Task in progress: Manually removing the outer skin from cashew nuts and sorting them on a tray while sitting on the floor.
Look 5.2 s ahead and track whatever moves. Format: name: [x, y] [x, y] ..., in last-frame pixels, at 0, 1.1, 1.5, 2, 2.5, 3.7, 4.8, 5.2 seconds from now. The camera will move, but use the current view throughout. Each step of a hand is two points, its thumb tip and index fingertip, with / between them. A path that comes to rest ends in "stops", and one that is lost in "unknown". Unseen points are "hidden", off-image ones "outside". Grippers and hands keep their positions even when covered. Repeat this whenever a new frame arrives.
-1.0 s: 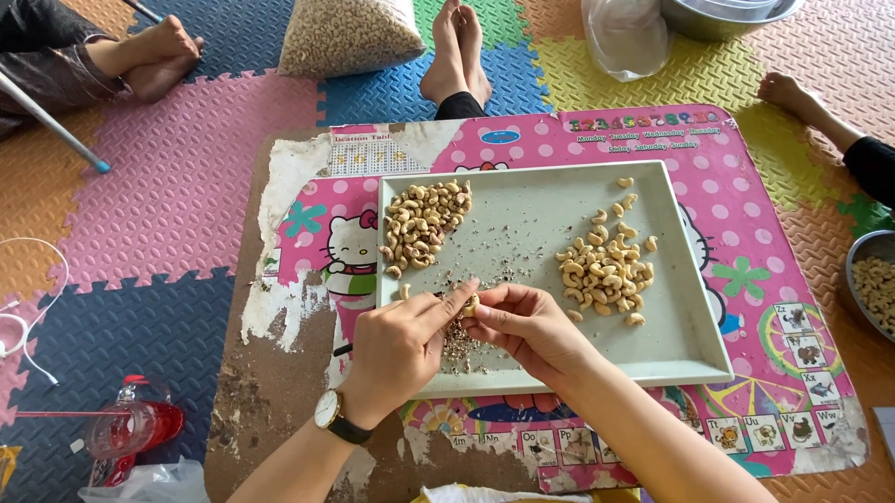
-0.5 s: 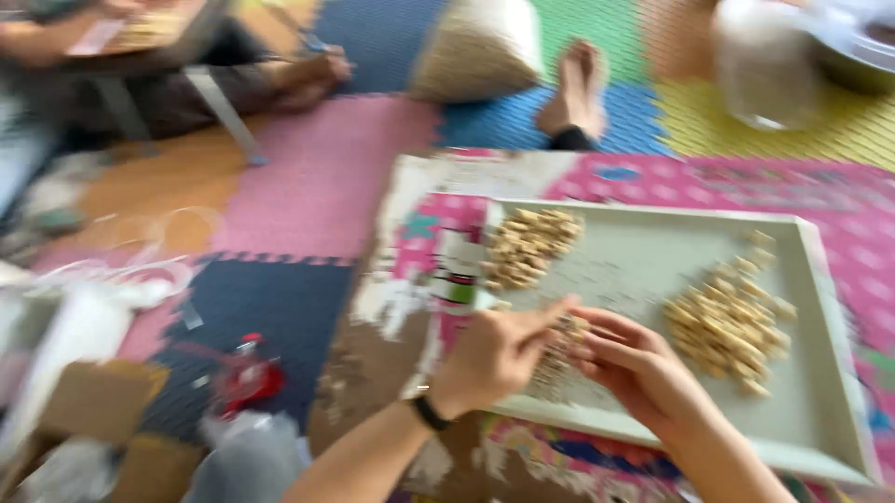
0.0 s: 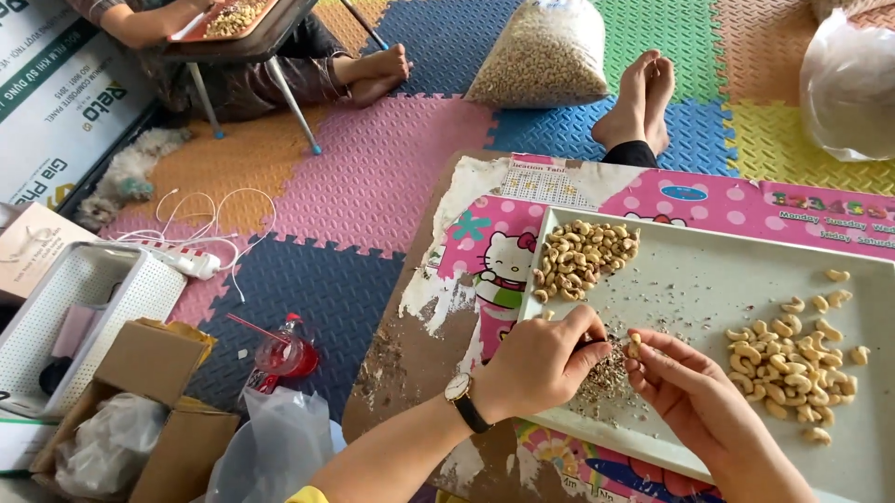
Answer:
small black-handled peeling knife: [585, 344] [549, 341] [548, 339] [547, 337] hidden [551, 337] [543, 332] [538, 331]
left hand: [605, 348]/[596, 337] [612, 347]/[644, 322] [610, 348]/[643, 325] [596, 343]/[629, 330] [597, 349]/[637, 321] [607, 343]/[641, 333] [593, 343]/[624, 330] [590, 333]/[593, 330]
right hand: [654, 350]/[634, 335] [638, 346]/[621, 340] [637, 348]/[620, 339] [637, 348]/[620, 338] [642, 349]/[618, 334] [648, 347]/[624, 338] [639, 351]/[619, 341] [622, 363]/[633, 336]

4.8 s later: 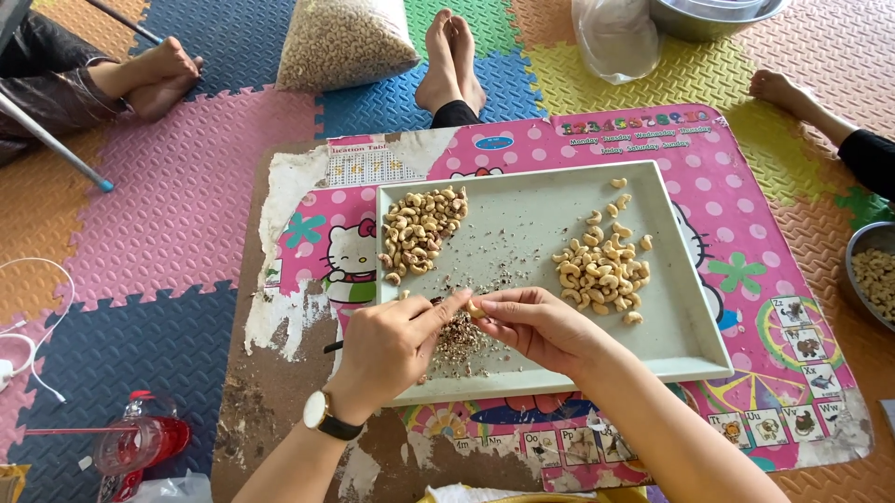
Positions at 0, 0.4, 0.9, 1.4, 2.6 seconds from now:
small black-handled peeling knife: [396, 320] [393, 320] [393, 310] [357, 331] hidden
left hand: [445, 314]/[468, 294] [440, 305]/[444, 301] [427, 306]/[418, 287] [396, 330]/[398, 314] [454, 325]/[463, 272]
right hand: [492, 306]/[475, 302] [478, 322]/[481, 295] [474, 313]/[470, 300] [565, 266]/[557, 240] [490, 308]/[470, 299]

